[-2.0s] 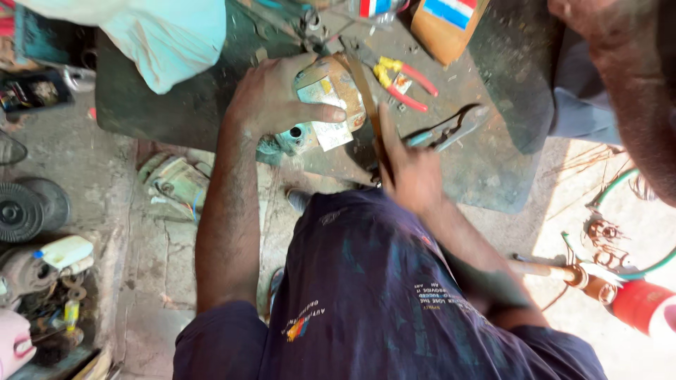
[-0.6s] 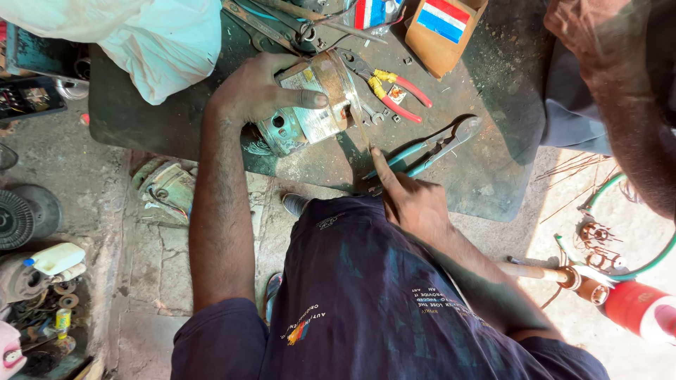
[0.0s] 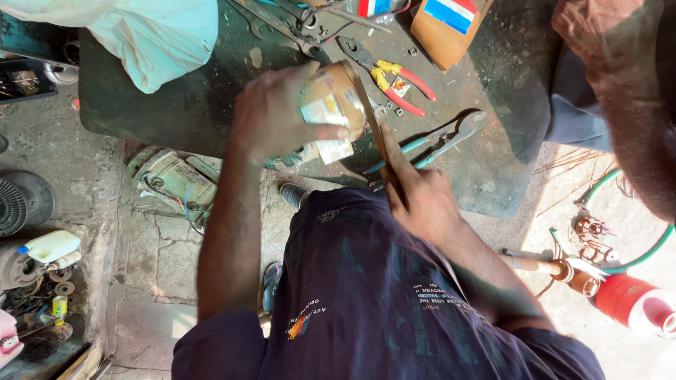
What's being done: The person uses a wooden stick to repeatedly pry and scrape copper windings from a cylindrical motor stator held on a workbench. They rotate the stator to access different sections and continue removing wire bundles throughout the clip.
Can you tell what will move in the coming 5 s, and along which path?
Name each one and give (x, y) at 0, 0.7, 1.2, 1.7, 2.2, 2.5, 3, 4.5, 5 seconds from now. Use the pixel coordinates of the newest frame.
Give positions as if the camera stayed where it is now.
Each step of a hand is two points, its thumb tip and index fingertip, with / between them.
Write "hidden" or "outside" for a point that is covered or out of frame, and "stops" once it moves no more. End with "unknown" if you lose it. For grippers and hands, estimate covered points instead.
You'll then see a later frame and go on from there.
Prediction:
rusty cylindrical motor stator: (320, 114) (317, 133) (317, 127) (318, 129) (320, 133) (319, 139) (319, 135) (325, 127) (325, 128)
flat brown stick-like file: (372, 121) (386, 155) (374, 131) (381, 136) (394, 147) (407, 124) (378, 125) (390, 117) (391, 139)
left hand: (342, 140)/(310, 64) (347, 161)/(314, 81) (344, 152)/(317, 93) (346, 154)/(311, 77) (345, 158)/(291, 61) (345, 161)/(281, 61) (347, 158)/(275, 61) (353, 156)/(289, 70) (352, 155)/(289, 69)
right hand: (393, 183)/(395, 128) (398, 201)/(403, 145) (385, 179)/(390, 122) (388, 167)/(391, 118) (403, 162)/(380, 129) (411, 152)/(398, 120) (414, 155)/(399, 122) (416, 163)/(411, 115) (424, 187)/(416, 136)

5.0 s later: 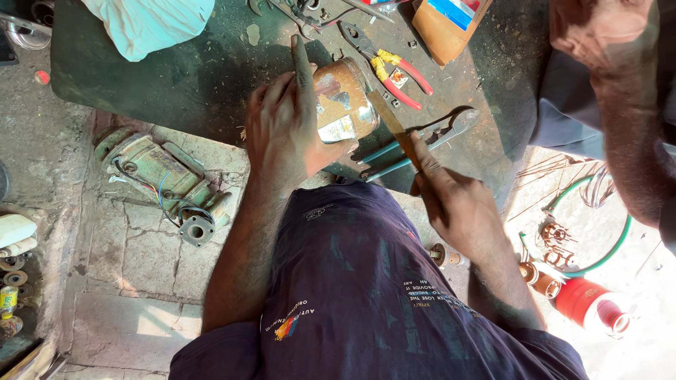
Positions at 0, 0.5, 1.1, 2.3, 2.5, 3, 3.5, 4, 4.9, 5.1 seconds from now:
rusty cylindrical motor stator: (325, 111) (345, 112) (347, 119) (323, 115) (325, 114) stops
flat brown stick-like file: (394, 127) (412, 124) (398, 109) (366, 110) (383, 160) (387, 153) (369, 103) (386, 142) (389, 145) (389, 148)
left hand: (349, 142)/(293, 43) (365, 140)/(328, 55) (364, 153)/(328, 46) (349, 150)/(299, 45) (349, 149)/(298, 43) (346, 148)/(296, 42) (343, 145)/(298, 40) (349, 144)/(298, 35) stops
right hand: (425, 177)/(421, 124) (399, 172)/(392, 129) (403, 180)/(407, 101) (388, 175)/(393, 123) (399, 195)/(404, 150) (389, 192)/(397, 148) (385, 167)/(394, 125) (389, 178)/(401, 136) (393, 181)/(406, 144) (392, 185)/(403, 145)

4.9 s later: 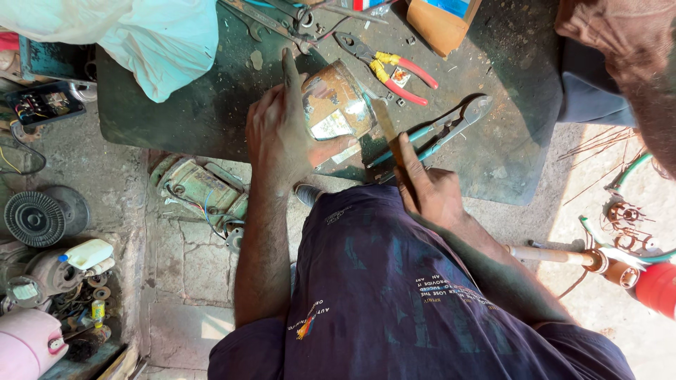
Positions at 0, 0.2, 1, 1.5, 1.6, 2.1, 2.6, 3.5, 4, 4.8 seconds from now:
rusty cylindrical motor stator: (320, 114) (320, 113) (322, 116) (334, 126) (335, 124) (332, 132) (340, 130) (344, 123) (336, 120) (336, 122)
flat brown stick-like file: (392, 139) (393, 142) (379, 123) (380, 119) (383, 119) (383, 133) (470, 86) (411, 133) (399, 132) (403, 139)
left hand: (352, 143)/(280, 49) (350, 142)/(281, 50) (351, 141)/(284, 43) (356, 150)/(301, 52) (359, 150)/(301, 53) (359, 154)/(299, 62) (363, 151)/(304, 58) (369, 154)/(324, 81) (365, 149)/(316, 79) (368, 150)/(319, 87)
right hand: (401, 175)/(406, 136) (402, 179)/(404, 138) (388, 161)/(393, 120) (405, 185)/(408, 123) (401, 186)/(407, 125) (404, 172)/(423, 115) (464, 148)/(459, 104) (421, 186)/(423, 129) (420, 187)/(420, 138) (419, 181)/(417, 127)

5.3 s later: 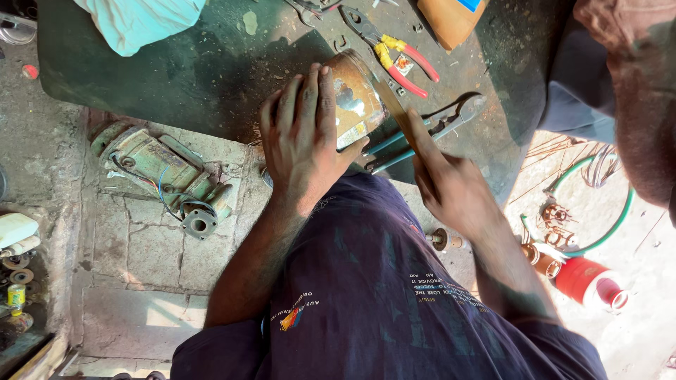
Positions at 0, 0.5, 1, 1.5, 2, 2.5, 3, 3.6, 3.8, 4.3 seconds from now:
flat brown stick-like file: (399, 118) (400, 121) (390, 104) (422, 71) (392, 47) (394, 59) (395, 73) (393, 66) (393, 56) (397, 66)
left hand: (360, 139)/(323, 66) (360, 139)/(326, 67) (359, 140)/(329, 71) (344, 170)/(326, 72) (327, 157)/(312, 56) (330, 143)/(324, 62) (325, 110)/(332, 84) (325, 114)/(331, 83) (324, 112)/(332, 84) (328, 136)/(289, 106)
right hand: (411, 158)/(410, 98) (412, 160)/(409, 98) (419, 167)/(414, 105) (402, 119)/(444, 53) (369, 109)/(403, 35) (373, 114)/(413, 47) (370, 120)/(408, 55) (371, 126)/(407, 56) (374, 119)/(407, 52) (376, 131)/(412, 64)

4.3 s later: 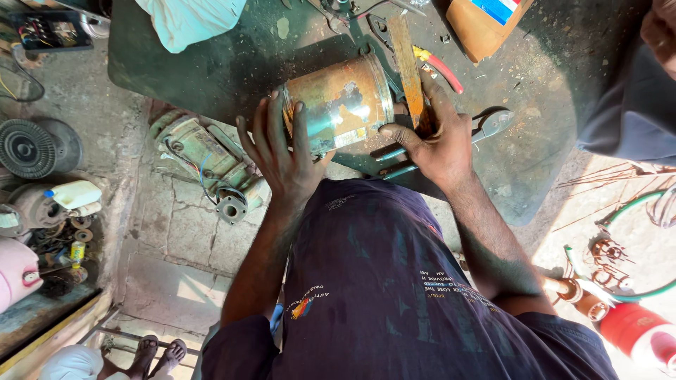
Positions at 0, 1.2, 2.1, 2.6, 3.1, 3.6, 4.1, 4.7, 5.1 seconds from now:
rusty cylindrical motor stator: (336, 103) (347, 126) (343, 122) (342, 124) (339, 122) (344, 124) (333, 107) (337, 89) (343, 93)
flat brown stick-like file: (408, 72) (426, 125) (401, 151) (400, 137) (391, 130) (416, 109) (392, 65) (399, 69) (416, 86)
left hand: (341, 136)/(300, 102) (357, 167)/(338, 91) (357, 150)/(341, 95) (355, 154)/(339, 99) (357, 153)/(336, 100) (348, 162)/(339, 105) (345, 139)/(318, 75) (334, 140)/(342, 52) (335, 140)/(343, 69)
right hand: (383, 134)/(424, 71) (423, 173)/(439, 122) (404, 197)/(417, 142) (420, 204)/(416, 135) (417, 203)/(410, 160) (396, 162)/(430, 107) (376, 122)/(404, 74) (377, 119)/(414, 70) (397, 142)/(430, 90)

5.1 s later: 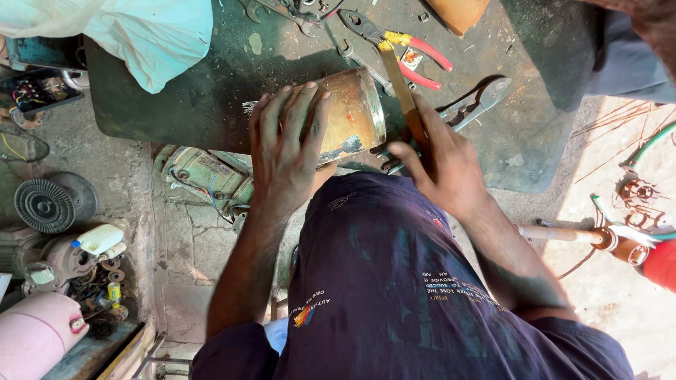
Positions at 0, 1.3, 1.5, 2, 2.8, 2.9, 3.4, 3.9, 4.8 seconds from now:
rusty cylindrical motor stator: (330, 116) (325, 120) (319, 125) (314, 130) (324, 133) (326, 130) (328, 132) (329, 136) (305, 112)
flat brown stick-like file: (402, 95) (376, 114) (374, 122) (376, 116) (406, 99) (381, 132) (409, 102) (417, 75) (346, 78)
left hand: (333, 161)/(324, 97) (335, 159)/(322, 101) (328, 157)/(322, 109) (317, 144)/(321, 122) (323, 149)/(323, 138) (324, 149)/(324, 139) (326, 152)/(326, 140) (329, 156)/(331, 145) (332, 135)/(293, 110)
right hand: (394, 154)/(418, 97) (386, 177)/(391, 119) (385, 180)/(389, 119) (399, 166)/(391, 110) (433, 129)/(405, 95) (433, 139)/(403, 109) (443, 133)/(414, 97) (437, 116)/(422, 77) (328, 115)/(329, 75)

